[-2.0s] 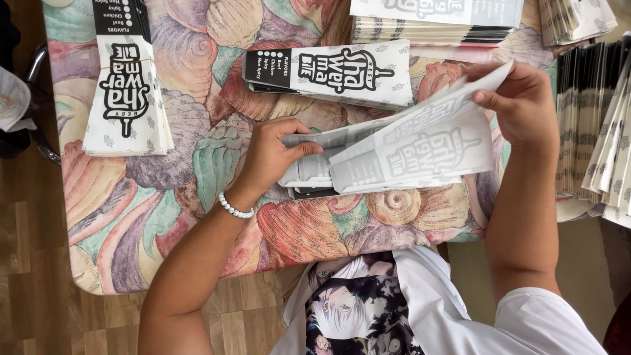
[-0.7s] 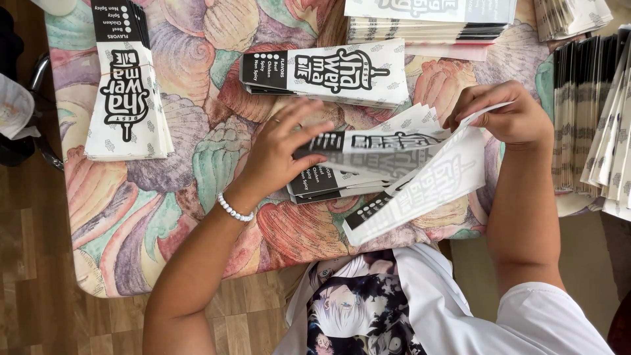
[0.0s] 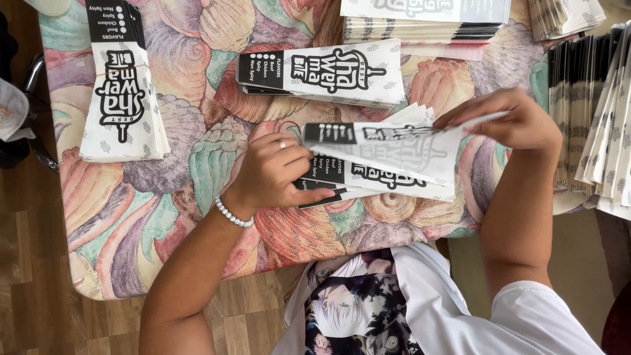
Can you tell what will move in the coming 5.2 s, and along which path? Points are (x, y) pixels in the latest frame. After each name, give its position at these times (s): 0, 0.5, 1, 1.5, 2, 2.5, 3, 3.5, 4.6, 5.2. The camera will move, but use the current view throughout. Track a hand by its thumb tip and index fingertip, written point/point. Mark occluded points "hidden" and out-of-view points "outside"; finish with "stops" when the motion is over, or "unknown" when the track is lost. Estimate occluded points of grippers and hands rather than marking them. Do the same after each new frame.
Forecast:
small bunch of shawarma wrappers: hidden (614, 95) outside (537, 96) (391, 141) (393, 120) (394, 127) (496, 89) (398, 143) (389, 161)
left hand: (334, 198)/(302, 174) (347, 194)/(360, 157) (348, 197)/(344, 164) (319, 165)/(289, 100) (321, 151)/(323, 143) (307, 137)/(302, 126) (312, 144)/(303, 136) (306, 178)/(325, 160) (335, 216)/(324, 187) (346, 196)/(361, 148)
right hand: (466, 133)/(451, 128) (597, 124)/(627, 127) (621, 125)/(620, 132) (547, 126)/(534, 117) (418, 112)/(442, 40) (449, 86)/(455, 72) (469, 84)/(474, 75) (566, 61)/(565, 52) (447, 133)/(427, 129) (447, 183)/(410, 150)

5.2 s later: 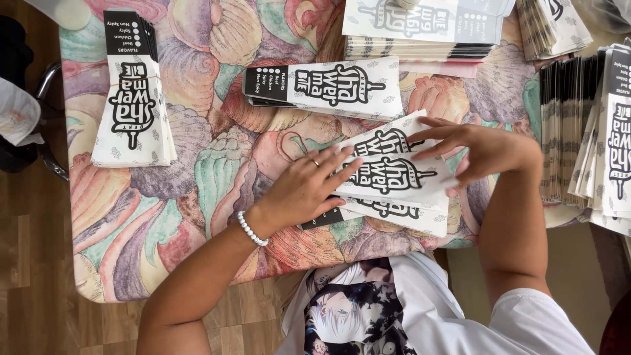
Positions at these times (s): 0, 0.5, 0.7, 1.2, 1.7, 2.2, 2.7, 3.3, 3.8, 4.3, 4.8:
small bunch of shawarma wrappers: hidden (609, 117) (607, 121) (615, 127) (486, 140) (386, 141) (391, 136) (496, 83) (427, 152) (427, 135) hidden
left hand: (347, 206)/(362, 160) (348, 212)/(351, 169) (355, 223)/(355, 168) (351, 213)/(352, 166) (345, 199)/(316, 114) (316, 152)/(317, 141) (316, 156)/(305, 142) (312, 158)/(320, 154) (327, 177)/(317, 128) (319, 181)/(334, 168) (355, 208)/(361, 150)
right hand: (446, 195)/(409, 163) (575, 153)/(619, 147) (589, 157)/(613, 153) outside (533, 141)/(516, 138) (438, 111)/(449, 82) (455, 105)/(461, 94) (573, 77)/(576, 84) (482, 109)/(485, 99) (477, 126)/(465, 111) (477, 179)/(455, 125)

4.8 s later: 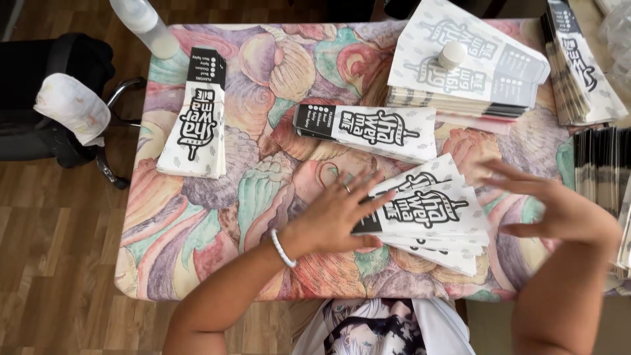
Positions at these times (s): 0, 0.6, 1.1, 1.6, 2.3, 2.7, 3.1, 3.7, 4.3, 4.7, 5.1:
small bunch of shawarma wrappers: hidden hidden (526, 177) (408, 201) (423, 183) (527, 147) (425, 182) (444, 194) (459, 215) (436, 254) (447, 209)
left hand: (382, 242)/(393, 189) (375, 238)/(389, 201) (370, 228)/(366, 163) (358, 188)/(363, 178) (350, 182)/(348, 166) (340, 197)/(358, 202) (355, 193)/(334, 142) (359, 206)/(365, 181) (368, 250)/(365, 217) (375, 294)/(396, 222) (352, 212)/(376, 197)

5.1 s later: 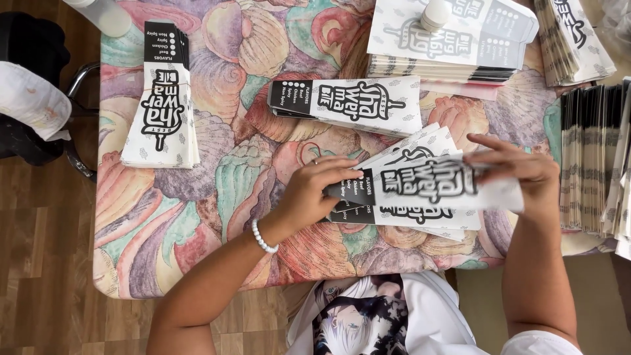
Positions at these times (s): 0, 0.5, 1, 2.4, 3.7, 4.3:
small bunch of shawarma wrappers: (434, 182) (407, 182) hidden hidden hidden hidden
small bunch of shawarma wrappers: hidden hidden (630, 143) (532, 139) (432, 159) (472, 151)
left hand: (336, 192)/(360, 175) (360, 247)/(368, 186) (357, 222)/(353, 192) (371, 202)/(358, 146) (341, 167)/(337, 154) (341, 188)/(341, 139)
right hand: (480, 193)/(479, 183) (438, 226)/(433, 202) (618, 186)/(630, 217) (564, 180)/(583, 168) (525, 129)/(533, 120) (549, 145)/(562, 126)

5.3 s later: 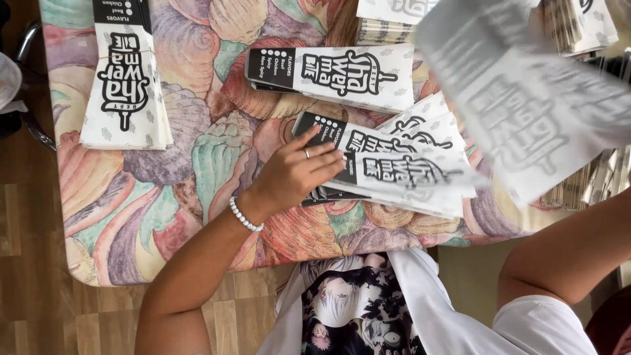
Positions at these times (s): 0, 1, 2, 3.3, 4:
stack of printed shawarma wrappers: (386, 166) (416, 178) (398, 191) (423, 184) (431, 205)
left hand: (337, 170)/(341, 165) (364, 220)/(401, 137) (339, 177)/(399, 139) (427, 209)/(345, 115) (437, 219)/(386, 115)
right hand: (588, 123)/(585, 119) (436, 206)/(420, 155) (389, 168)/(367, 131) (408, 167)/(438, 106) (399, 181)/(398, 143)

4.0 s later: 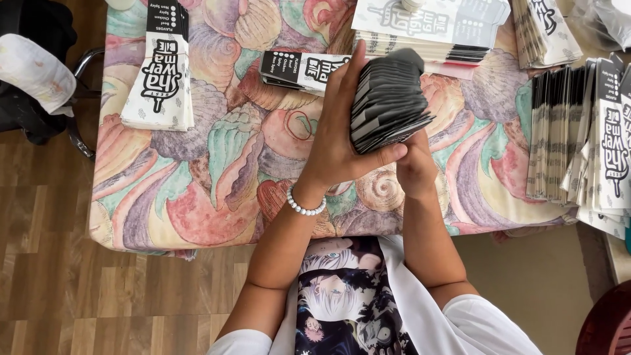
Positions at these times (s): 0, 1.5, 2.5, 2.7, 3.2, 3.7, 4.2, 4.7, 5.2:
stack of printed shawarma wrappers: (386, 104) (368, 121) (383, 141) (384, 144) (390, 138) stops
left hand: (405, 148)/(358, 52) (312, 134)/(328, 94) (323, 151)/(315, 142) (346, 164)/(351, 138) (343, 150)/(343, 145) (343, 152)/(343, 143) (345, 152)/(343, 143) (347, 155)/(343, 145) (348, 141)/(344, 144)
right hand: (381, 138)/(380, 105) (369, 149)/(368, 125) (369, 131)/(363, 127) (367, 133)/(358, 123) (375, 173)/(375, 167) (371, 163)/(367, 158) (369, 159)/(367, 160) (368, 159)/(368, 161) (363, 159)/(359, 155)

